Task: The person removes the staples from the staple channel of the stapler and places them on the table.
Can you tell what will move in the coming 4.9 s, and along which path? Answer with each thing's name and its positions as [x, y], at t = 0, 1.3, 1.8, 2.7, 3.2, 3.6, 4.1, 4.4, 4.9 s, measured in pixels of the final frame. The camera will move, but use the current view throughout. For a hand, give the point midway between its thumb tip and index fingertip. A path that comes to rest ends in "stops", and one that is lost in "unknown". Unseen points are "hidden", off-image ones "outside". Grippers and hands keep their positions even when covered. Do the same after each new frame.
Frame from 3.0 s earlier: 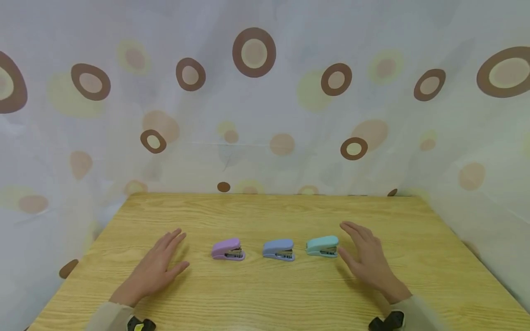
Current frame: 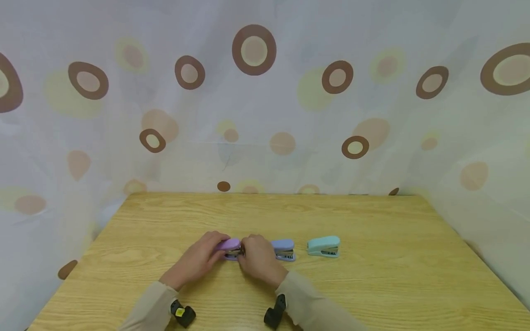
purple stapler: [230, 250] [230, 249] [230, 249] [219, 253] [218, 254] [221, 255] stops
left hand: [235, 242] [243, 242] [244, 242] [216, 246] [213, 248] [228, 246] [235, 252] stops

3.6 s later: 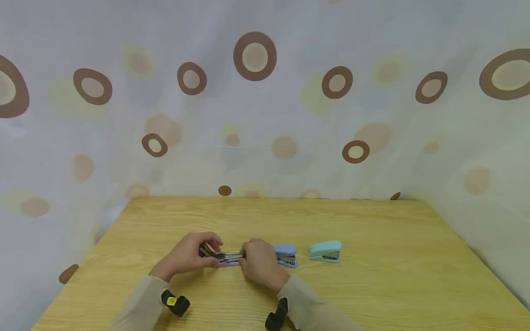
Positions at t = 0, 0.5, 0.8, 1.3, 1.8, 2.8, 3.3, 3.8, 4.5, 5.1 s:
strip of staples: hidden hidden hidden hidden hidden hidden hidden hidden [242, 245] [243, 261]
left hand: [229, 250] [235, 256] [235, 257] [234, 257] [232, 259] stops
right hand: [248, 254] [248, 254] [249, 255] [248, 254] [249, 255] [240, 258] [239, 258] [243, 254] [249, 241] [250, 260]

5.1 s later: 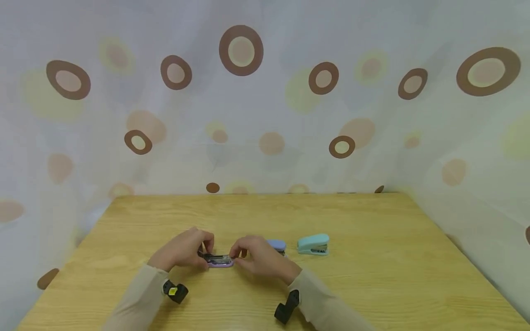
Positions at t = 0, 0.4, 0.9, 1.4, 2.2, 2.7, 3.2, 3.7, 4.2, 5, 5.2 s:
purple stapler: [215, 261] [216, 262] [220, 262] [195, 260] stops
strip of staples: [233, 258] [240, 278] [253, 298] [256, 303] stops
left hand: [217, 257] [220, 254] [222, 250] [229, 246] [241, 244] [269, 244] [278, 245] [283, 242] stops
right hand: [239, 256] [248, 273] [259, 291] [260, 295] [281, 248] [287, 241] [285, 250] [287, 252] stops

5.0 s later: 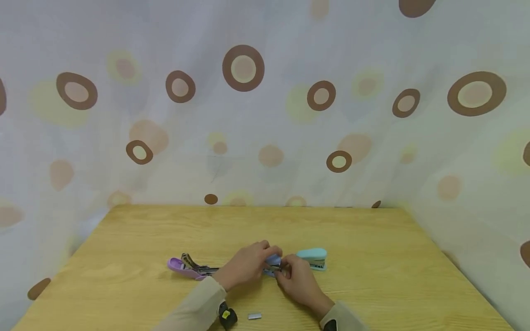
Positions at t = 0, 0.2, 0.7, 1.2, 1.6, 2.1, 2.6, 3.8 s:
blue stapler: [273, 265] [273, 265] [267, 263] [262, 264] [260, 264] [254, 265] stops
left hand: [281, 256] [280, 257] [273, 251] [261, 251] [254, 250] [240, 253] stops

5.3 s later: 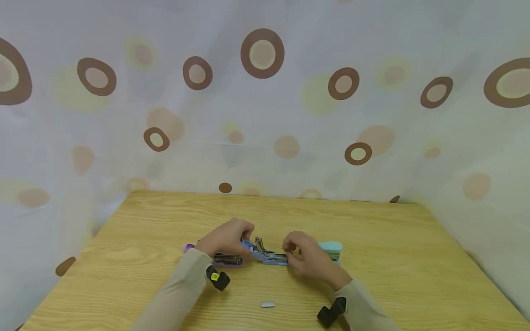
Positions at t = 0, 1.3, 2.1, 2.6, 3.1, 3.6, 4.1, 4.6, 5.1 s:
left hand: [254, 246] [255, 246] [270, 233] [302, 225] [328, 235] [345, 246] stops
right hand: [290, 249] [291, 295] [298, 279] [335, 241] [342, 236] [336, 246] [337, 249] stops

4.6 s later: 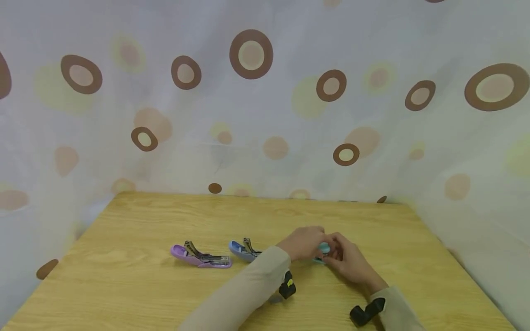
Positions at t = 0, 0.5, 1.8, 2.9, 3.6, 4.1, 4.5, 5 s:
mint green stapler: [322, 253] [322, 253] [309, 250] [304, 254] stops
left hand: [331, 250] [332, 247] [309, 238] [299, 244] stops
right hand: [326, 247] [328, 249] [326, 252] [322, 253] [325, 258] [325, 251] [326, 250] [328, 248]

